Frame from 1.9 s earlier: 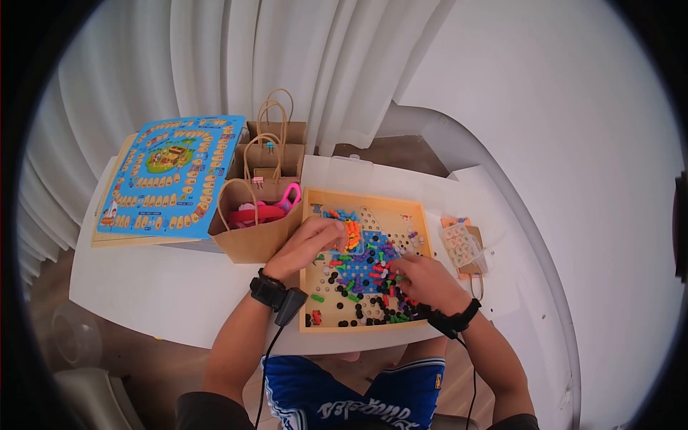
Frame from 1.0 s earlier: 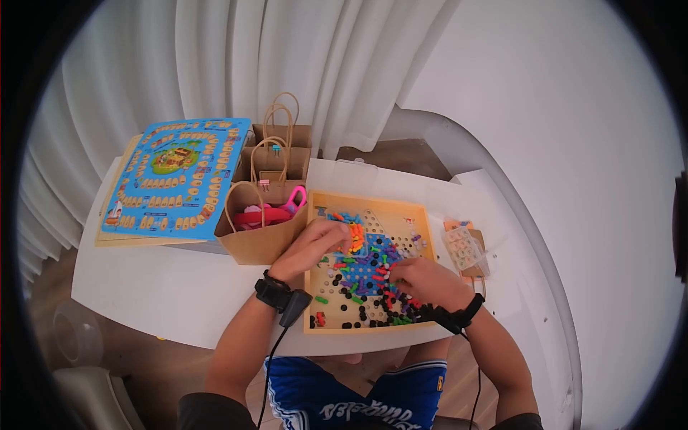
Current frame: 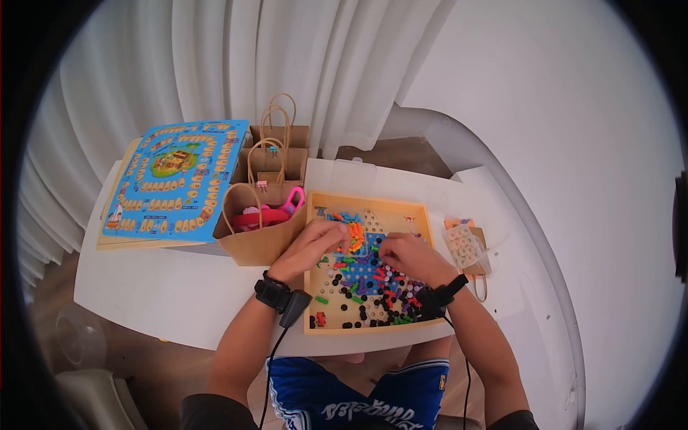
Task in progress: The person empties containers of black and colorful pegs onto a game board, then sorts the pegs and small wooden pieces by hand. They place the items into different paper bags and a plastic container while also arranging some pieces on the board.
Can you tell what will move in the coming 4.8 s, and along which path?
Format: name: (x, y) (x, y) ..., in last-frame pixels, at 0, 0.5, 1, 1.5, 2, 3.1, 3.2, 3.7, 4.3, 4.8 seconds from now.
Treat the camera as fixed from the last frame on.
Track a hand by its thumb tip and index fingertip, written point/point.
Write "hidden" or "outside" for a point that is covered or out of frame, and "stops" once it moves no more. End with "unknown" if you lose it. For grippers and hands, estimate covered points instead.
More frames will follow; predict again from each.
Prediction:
left hand: (346, 228)/(343, 251) (346, 227)/(342, 251) (345, 228)/(342, 251) (351, 235)/(345, 253) (351, 271)/(352, 266) (351, 273)/(352, 265) (353, 275)/(355, 266) (358, 281)/(363, 274) (354, 259)/(354, 251) (337, 296)/(338, 290)
right hand: (387, 261)/(386, 256) (376, 251)/(373, 245) (383, 229)/(378, 219) (449, 263)/(445, 261) (453, 271)/(449, 271) stops

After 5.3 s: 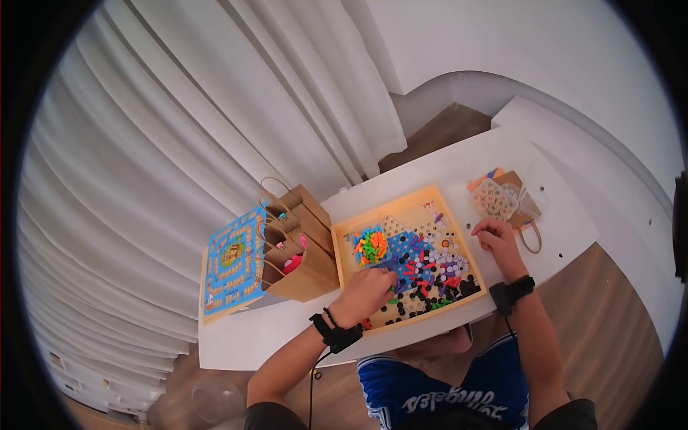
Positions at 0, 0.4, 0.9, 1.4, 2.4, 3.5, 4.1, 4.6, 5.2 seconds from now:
green peg: (391, 290) (369, 240) hidden hidden hidden hidden hidden hidden hidden
green peg: (434, 306) (434, 306) (434, 306) (434, 306) (434, 306) (442, 302) (426, 296) (389, 250) hidden
left hand: (391, 291)/(390, 285) (374, 251)/(369, 243) (394, 304)/(394, 295) (431, 308)/(433, 302) (367, 238)/(369, 229) (357, 257)/(358, 267) (357, 256)/(359, 267) (352, 254)/(356, 265) (347, 252)/(351, 269)

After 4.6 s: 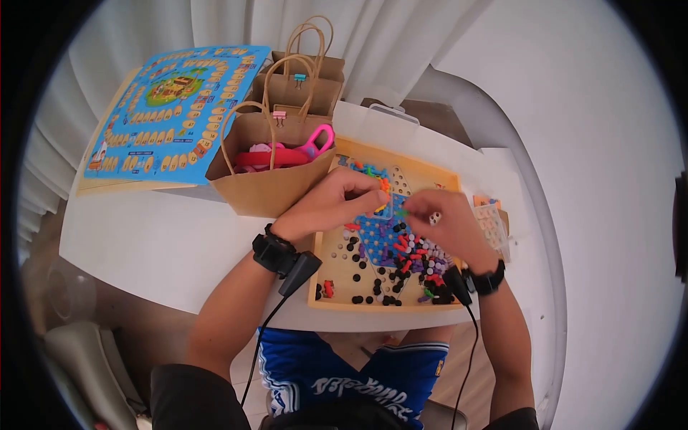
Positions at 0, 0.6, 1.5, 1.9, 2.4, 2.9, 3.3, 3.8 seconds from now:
green peg: (429, 292) (426, 293) (391, 185) hidden hidden hidden hidden hidden
left hand: (385, 199)/(372, 214) (385, 195)/(366, 216) (375, 182)/(357, 213) (371, 174)/(357, 213) stops
right hand: (410, 223)/(409, 213) (435, 284)/(431, 275) (402, 189)/(397, 179) (387, 193)/(381, 185) (423, 213)/(414, 203) (451, 226)/(444, 212) (449, 248)/(442, 231) (433, 263)/(429, 252)

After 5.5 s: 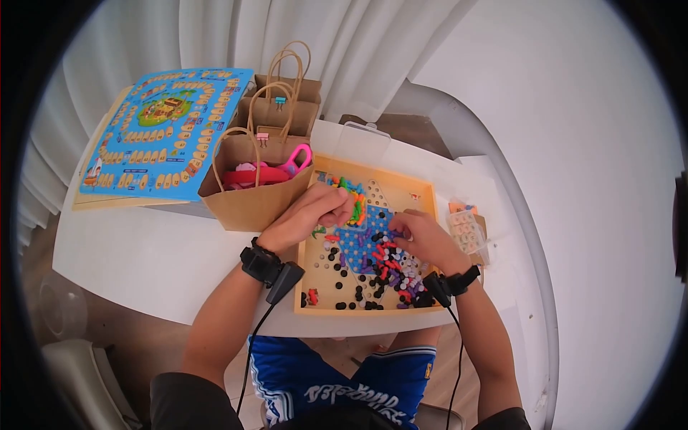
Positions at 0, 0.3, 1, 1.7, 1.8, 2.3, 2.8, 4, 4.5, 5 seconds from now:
purple peg: (364, 264) (364, 264) (364, 264) (364, 264) (364, 264) (364, 264) (364, 264) (364, 265) (368, 206) hidden
right hand: (399, 239)/(395, 228) (399, 242)/(398, 234) (381, 227)/(377, 216) (374, 241)/(376, 231) (376, 241)/(378, 232) (374, 246)/(371, 234) (372, 207)/(370, 193) (367, 270)/(365, 261) (374, 216)/(372, 205) (349, 267)/(346, 257)

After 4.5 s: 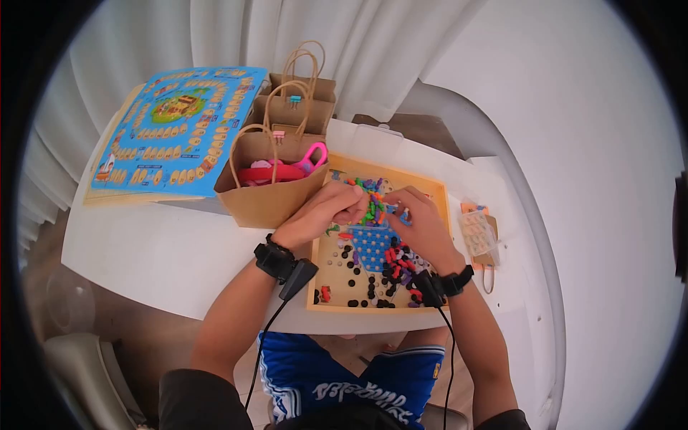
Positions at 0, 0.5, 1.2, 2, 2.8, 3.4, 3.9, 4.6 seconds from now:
left hand: (362, 187)/(349, 222) (363, 187)/(349, 222) (362, 189)/(349, 222) (363, 191)/(350, 222) (386, 220)/(372, 227) (407, 277)/(417, 268) (428, 296)/(437, 289) (382, 192)/(380, 188)
right hand: (388, 214)/(386, 203) (363, 264)/(359, 255) (408, 282)/(405, 275) (393, 207)/(393, 197) (468, 241)/(463, 248) stops

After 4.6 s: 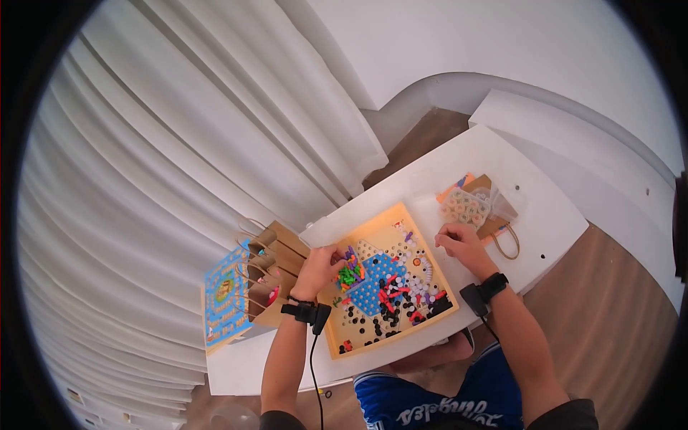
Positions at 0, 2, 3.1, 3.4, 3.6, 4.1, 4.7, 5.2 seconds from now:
left hand: (343, 260)/(342, 257) (424, 300)/(428, 292) (340, 266)/(340, 261) (338, 276)/(340, 283) (333, 275)/(333, 285) (325, 281)/(323, 293) (324, 282)/(319, 296) (324, 282)/(317, 296)
right hand: (437, 238)/(439, 246) (437, 237)/(440, 246) (438, 237)/(439, 244) (437, 237)/(440, 245) (437, 236)/(440, 244) (434, 244)/(437, 249) (405, 318)/(405, 313) (393, 321)/(391, 313)

